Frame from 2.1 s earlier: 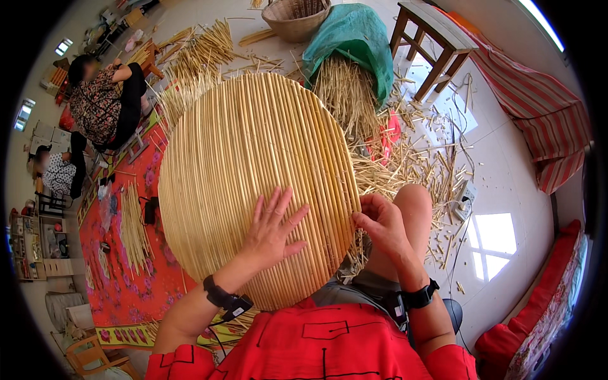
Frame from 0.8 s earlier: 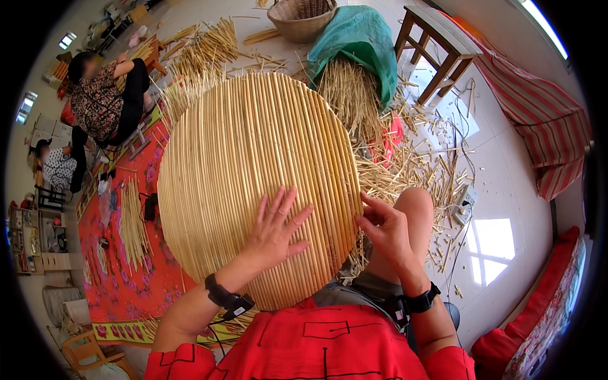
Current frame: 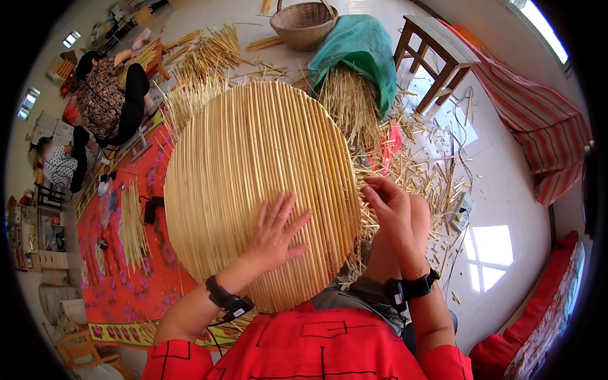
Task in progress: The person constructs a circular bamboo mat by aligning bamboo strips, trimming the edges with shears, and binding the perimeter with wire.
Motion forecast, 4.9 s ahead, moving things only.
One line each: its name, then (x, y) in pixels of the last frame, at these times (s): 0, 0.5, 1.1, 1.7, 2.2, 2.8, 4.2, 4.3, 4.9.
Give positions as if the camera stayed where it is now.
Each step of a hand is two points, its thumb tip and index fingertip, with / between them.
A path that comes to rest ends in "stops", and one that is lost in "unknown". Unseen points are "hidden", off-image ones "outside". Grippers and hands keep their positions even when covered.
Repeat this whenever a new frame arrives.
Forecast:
right hand: (365, 188)/(364, 180) (360, 181)/(363, 178) (362, 181)/(363, 179) (358, 182)/(357, 176) (353, 182)/(354, 176) (358, 180)/(360, 179) (359, 196)/(352, 203) (362, 196)/(354, 201) (338, 240)/(332, 227)

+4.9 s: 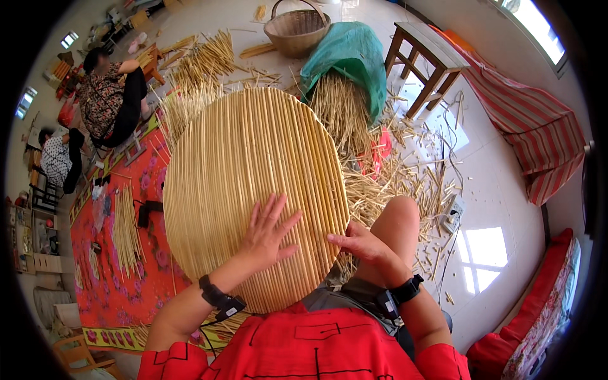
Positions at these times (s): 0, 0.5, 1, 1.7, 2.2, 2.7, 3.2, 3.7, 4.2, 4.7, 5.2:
round bamboo mat: (256, 198) (257, 197) (271, 191) (258, 109) (264, 123) (200, 154) (134, 254) (149, 315) (176, 340) (154, 281) (218, 167)
left hand: (296, 246)/(299, 212) (295, 247)/(298, 212) (187, 225)/(171, 192) (162, 218)/(185, 193) (190, 217)/(196, 198) (157, 259)/(156, 241) (151, 313)/(147, 306) (175, 344)/(173, 341) (199, 360)/(198, 358) (184, 345)/(178, 337) (181, 280)/(181, 260)
right hand: (328, 239)/(322, 228) (321, 240)/(313, 229) (339, 234)/(331, 218) (308, 191)/(298, 172) (352, 209)/(323, 188) (338, 210)/(327, 210) (331, 210)/(328, 209) (350, 164)/(331, 175) (323, 157)/(319, 146) (234, 180)/(237, 172) (317, 176)/(303, 171)

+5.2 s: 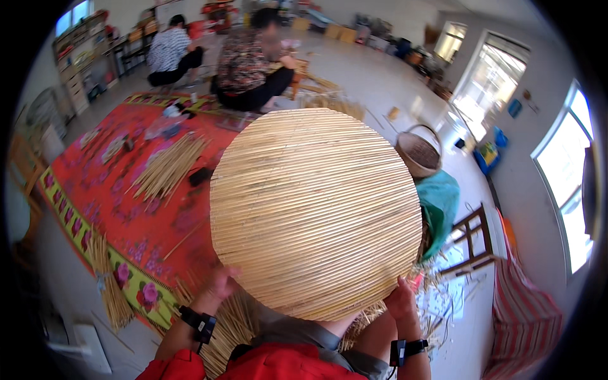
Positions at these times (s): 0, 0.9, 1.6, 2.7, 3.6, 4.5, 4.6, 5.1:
round bamboo mat: (315, 213) (470, 289) (464, 276) stops
black-handled pruning shears: hidden hidden hidden (372, 365) (372, 365) (372, 365) (373, 364) (389, 358)
left hand: (237, 269)/(246, 253) (371, 267)/(374, 267) (356, 261)/(359, 260) (350, 258)/(353, 257) (348, 255)/(351, 255) (344, 245)/(345, 247) (342, 243)/(343, 246) (348, 245)/(348, 245)
right hand: (402, 277)/(390, 268) (468, 347)/(470, 343) (468, 303)/(474, 299) (480, 317)/(484, 322) (411, 356)/(411, 356) (339, 359)/(336, 362) (343, 359)/(339, 361) (362, 361)/(357, 362)

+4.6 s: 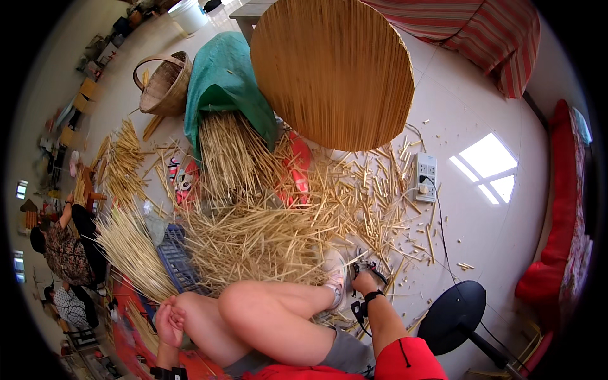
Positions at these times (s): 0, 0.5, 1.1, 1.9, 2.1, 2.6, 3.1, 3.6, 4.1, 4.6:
black-handled pruning shears: (371, 271) (369, 263) (134, 376) outside outside (168, 364) (172, 366) (174, 368) (124, 371) (129, 362)
left hand: (165, 304)/(171, 298) (165, 302)/(171, 294) (162, 332)/(166, 282) (170, 364)/(179, 362) (189, 365)/(192, 365) (182, 333)/(168, 334) (186, 334)/(167, 336) (183, 338)/(172, 343) (167, 348)/(138, 336) (146, 364)/(177, 338)
right hand: (355, 278)/(357, 280) (365, 268)/(363, 273) (203, 349)/(203, 339) (258, 268)/(255, 246) (283, 261)/(284, 243) (299, 255)/(298, 242) (318, 253)/(318, 242) (316, 253)/(314, 239) (158, 339)/(158, 331) (157, 315)/(161, 321)

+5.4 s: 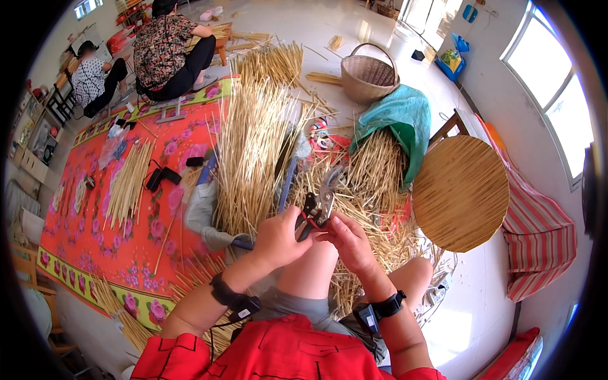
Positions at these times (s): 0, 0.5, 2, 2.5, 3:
black-handled pruning shears: (315, 211) (320, 215) (191, 218) (191, 217) (197, 238)
left hand: (311, 234)/(300, 215) (314, 238)/(302, 225) (201, 227)/(188, 221) (198, 219)/(182, 210) (284, 199)/(285, 180)
right hand: (335, 217)/(320, 213) (330, 215)/(318, 216) (456, 248)/(448, 246) (459, 258)/(452, 255) (417, 256)/(409, 253)

